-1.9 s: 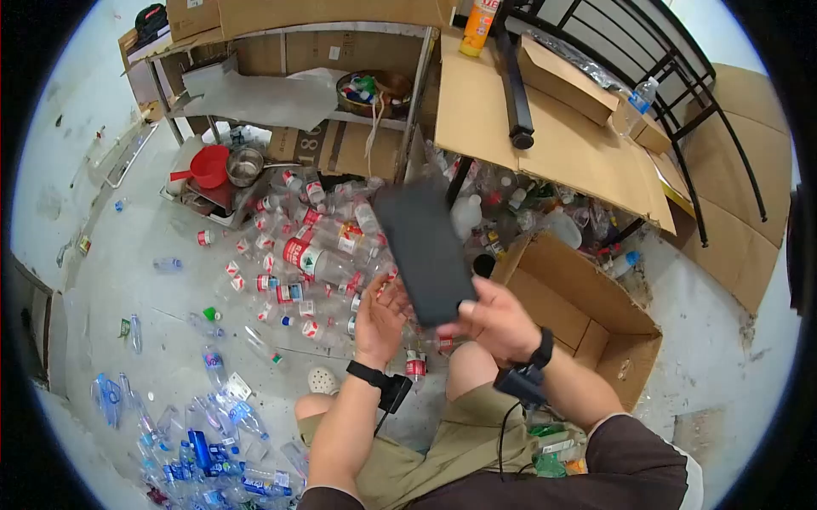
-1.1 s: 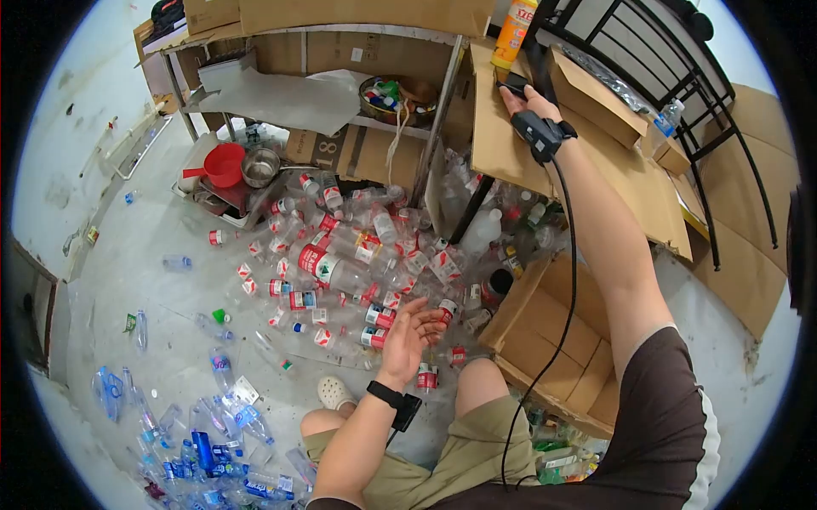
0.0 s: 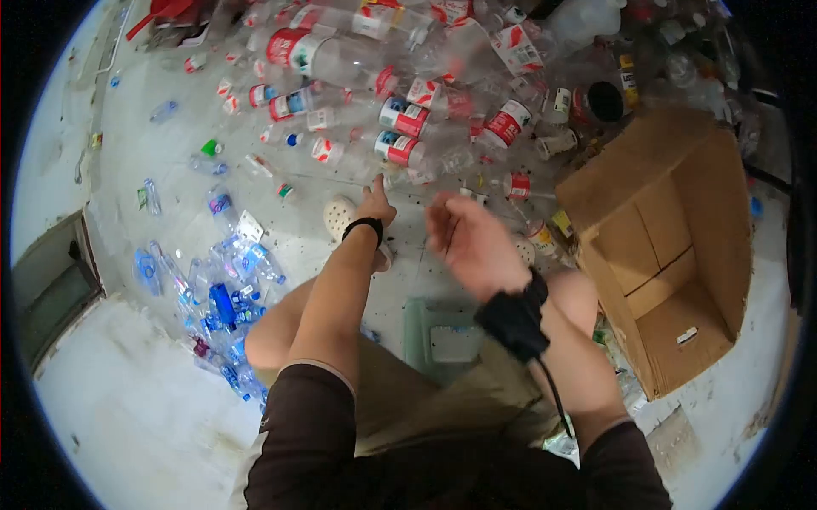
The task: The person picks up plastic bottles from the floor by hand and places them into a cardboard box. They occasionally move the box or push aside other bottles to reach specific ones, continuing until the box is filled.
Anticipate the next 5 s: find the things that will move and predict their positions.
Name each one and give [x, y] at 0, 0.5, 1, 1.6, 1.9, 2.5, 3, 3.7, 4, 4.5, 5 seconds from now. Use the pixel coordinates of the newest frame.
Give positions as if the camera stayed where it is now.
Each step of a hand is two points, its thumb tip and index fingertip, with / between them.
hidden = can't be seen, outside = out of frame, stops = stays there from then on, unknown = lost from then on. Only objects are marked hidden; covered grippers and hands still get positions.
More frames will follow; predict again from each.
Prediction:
clear bottle with white cap and red-white label: [401, 178] [430, 191] [493, 473] [653, 196] hidden hidden hidden hidden hidden hidden hidden
small water bottle with red and blue label: [469, 217] [469, 217] [469, 217] [469, 217] [469, 217] [469, 217] [464, 217] [456, 217] [541, 315] [618, 202] [614, 219]
left hand: [388, 206]/[379, 174] [405, 212]/[393, 201] outside [538, 274]/[538, 242] [528, 232]/[526, 199] [416, 172]/[417, 133] [334, 185]/[339, 152] [334, 195]/[348, 163] [365, 194]/[383, 159] [447, 189]/[457, 158] [450, 178]/[458, 146]
right hand: [454, 202]/[444, 199] [509, 255]/[500, 241] [487, 448]/[533, 420] [634, 203]/[629, 207] [597, 175]/[594, 179] [614, 251]/[609, 236] [460, 218]/[449, 195] [451, 208]/[457, 181] [564, 298]/[591, 257] [616, 196]/[635, 187] [628, 206]/[634, 202]

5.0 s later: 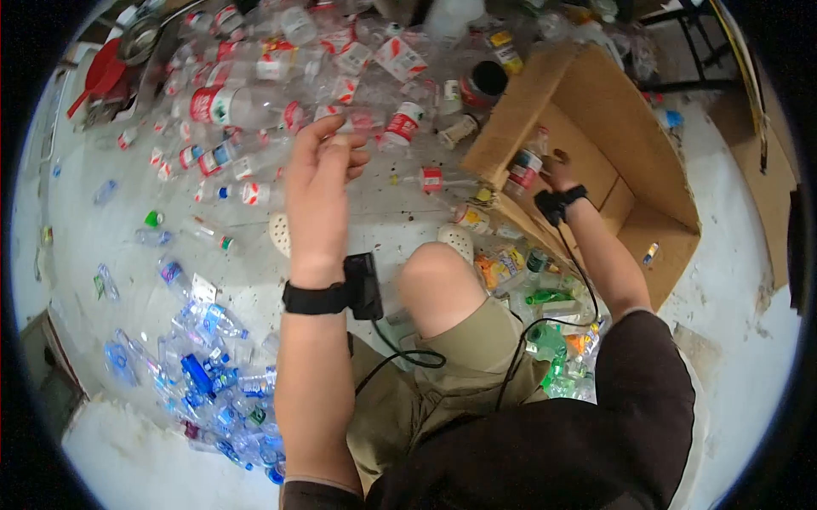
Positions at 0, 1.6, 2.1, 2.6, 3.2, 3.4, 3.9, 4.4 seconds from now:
small water bottle with red cap and red-white label: [402, 125] [585, 177] [557, 174] [535, 172] stops
ribbed clear bottle with red cap: [334, 118] [334, 118] [334, 118] [334, 118] [334, 118] [334, 118] [464, 124] [609, 159]
left hand: [339, 139]/[343, 120] [306, 154]/[309, 131] [347, 140]/[343, 121] [355, 136]/[351, 118] [290, 157]/[289, 134] [274, 162]/[272, 137] [294, 145]/[296, 124] [365, 137]/[366, 120]
right hand: [538, 157]/[544, 152] [568, 194]/[570, 185] [529, 174]/[527, 174] [570, 173]/[571, 161] [333, 136]/[331, 126] [332, 131]/[341, 97] [349, 160]/[348, 134] [590, 173]/[588, 171]

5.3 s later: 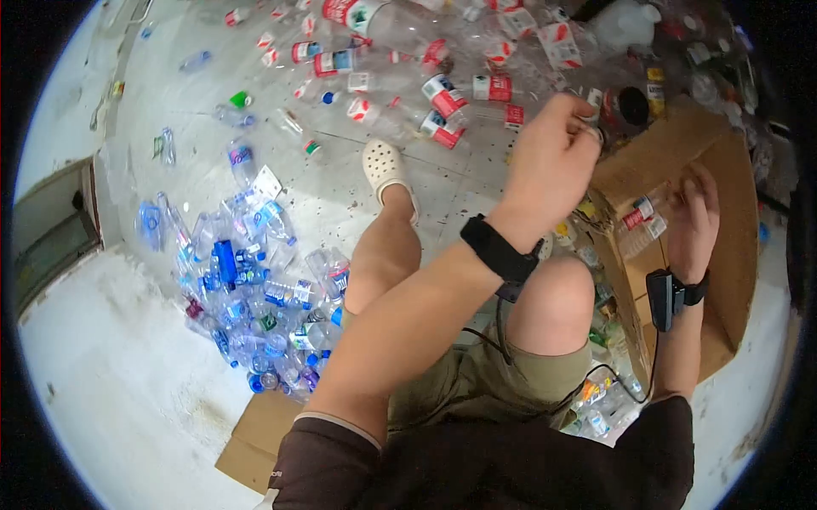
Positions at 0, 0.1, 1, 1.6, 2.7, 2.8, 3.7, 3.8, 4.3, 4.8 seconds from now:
small water bottle with red picture label: [443, 96] [443, 96] [610, 205] [668, 266] [644, 251] stops
large water bottle with red label: [370, 18] [370, 18] [370, 18] [370, 18] [370, 18] [370, 18] [441, 42] [534, 69] [702, 273] [680, 257]
left hand: [587, 134]/[582, 112] [577, 124]/[574, 102] [492, 82]/[489, 56] [543, 97]/[540, 73] [589, 145]/[592, 131] [569, 124]/[574, 107] [458, 83]/[462, 56] [452, 98]/[461, 66] [577, 128]/[590, 113] [613, 135]/[620, 123]
right hand: [686, 183]/[684, 162] [621, 130]/[608, 107] [502, 151]/[498, 147] [657, 267]/[659, 269] [652, 174]/[641, 155] [546, 114]/[525, 95] [477, 113]/[490, 72] [548, 156]/[568, 104] [671, 292]/[683, 292] [652, 273]/[665, 284]

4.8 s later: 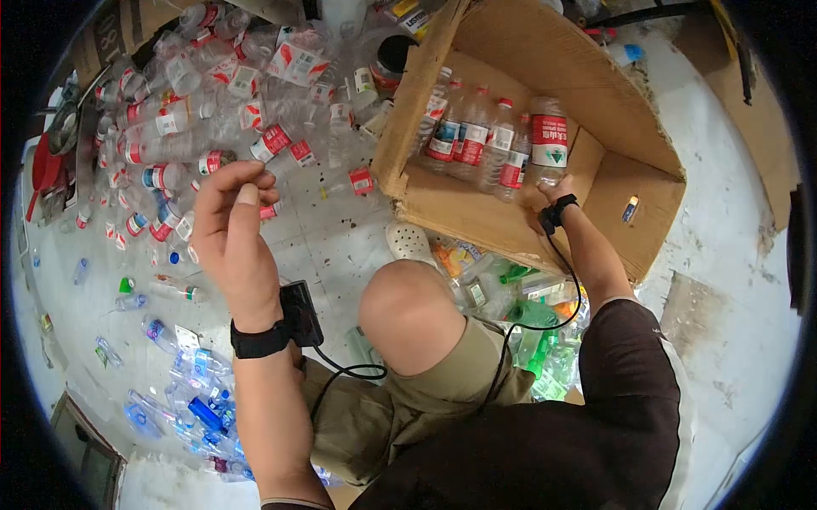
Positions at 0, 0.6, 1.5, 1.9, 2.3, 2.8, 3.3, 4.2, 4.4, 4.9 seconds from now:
large water bottle with red label: [549, 149] [576, 170] [558, 202] [559, 200] [588, 178] [539, 151] [537, 157] stops
small water bottle with red and green label: [267, 208] [267, 208] [267, 208] [267, 208] [267, 208] [267, 208] [267, 208] [259, 208] [263, 206] [307, 185]
left hand: [246, 191]/[253, 165] [252, 189]/[263, 165] [284, 184]/[293, 164] [298, 177]/[304, 157] [288, 173]/[295, 154] [279, 186]/[285, 168] [291, 186]/[293, 170] [152, 279]/[136, 272] [148, 280]/[133, 273] [151, 265]/[141, 245]
right hand: [535, 182]/[559, 180] [588, 203]/[606, 182] [578, 225]/[583, 196] [579, 223]/[582, 198] [594, 211]/[605, 189] [531, 178]/[556, 175] [544, 167]/[555, 161] [256, 229]/[244, 205] [258, 222]/[246, 200] [300, 252]/[292, 184]

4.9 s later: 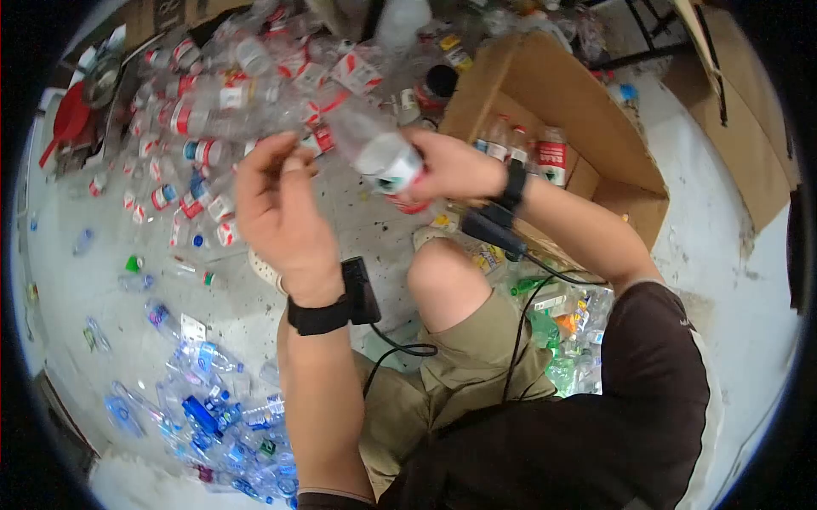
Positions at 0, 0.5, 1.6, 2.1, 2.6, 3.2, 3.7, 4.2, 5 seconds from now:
small water bottle with red and green label: [389, 163] [532, 122] hidden hidden [516, 111] stops
clear bottle with white cap and red-white label: [230, 232] [230, 232] [230, 232] [232, 233] [336, 158] [585, 187] [566, 202] stops
clear bottle with small red label: [323, 139] [323, 139] [323, 139] [323, 139] [323, 139] [323, 139] [323, 139] [323, 139] [343, 147]
left hand: [301, 158]/[298, 138] [341, 140]/[343, 124] [291, 177]/[271, 152] [235, 192]/[199, 169] [246, 173]/[223, 148] [348, 134]/[336, 109] [382, 129]/[376, 113] [409, 156]/[408, 142] [307, 167]/[293, 153]
right hand: [405, 201]/[398, 150] [543, 136]/[547, 111] [305, 198]/[293, 188] [259, 233]/[245, 210] [397, 217]/[390, 164] [576, 212]/[582, 212] [561, 233]/[567, 235] [523, 155]/[511, 146] [338, 167]/[327, 156]

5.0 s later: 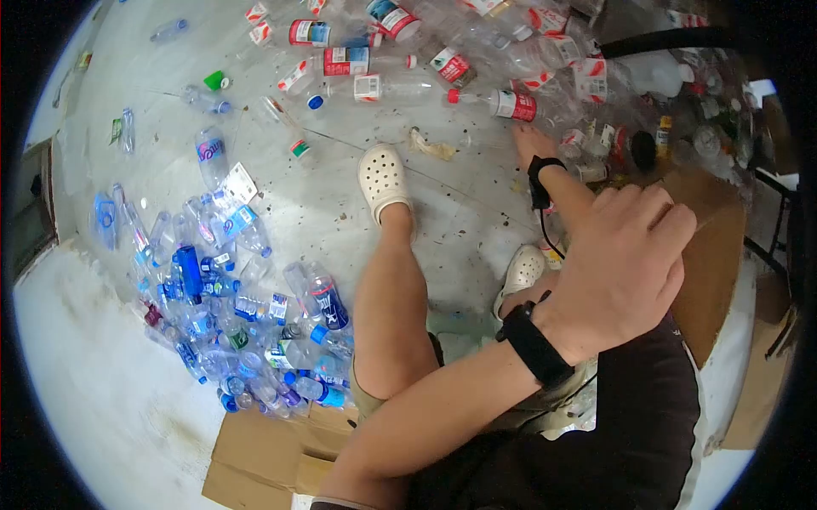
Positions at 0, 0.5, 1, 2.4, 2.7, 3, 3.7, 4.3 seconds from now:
clear bottle with small red label: [537, 133] [665, 216] [674, 294] [648, 320] stops
clear bottle with yellow cap and red label: [553, 203] [553, 203] [553, 203] [553, 203] [553, 203] [553, 203] [541, 200] [676, 301]
left hand: [671, 248]/[682, 232] [657, 190]/[667, 167] [676, 207]/[680, 192] [671, 210]/[669, 192] [673, 219]/[673, 204] [656, 229]/[661, 213] [577, 208]/[593, 179] [567, 337]/[588, 299]
right hand: [523, 147]/[520, 128] [661, 276]/[682, 234] [653, 344]/[648, 337] [643, 328]/[656, 332] [671, 333]/[673, 322] [607, 315]/[605, 294] [532, 198]/[530, 181] [687, 347]/[707, 321]

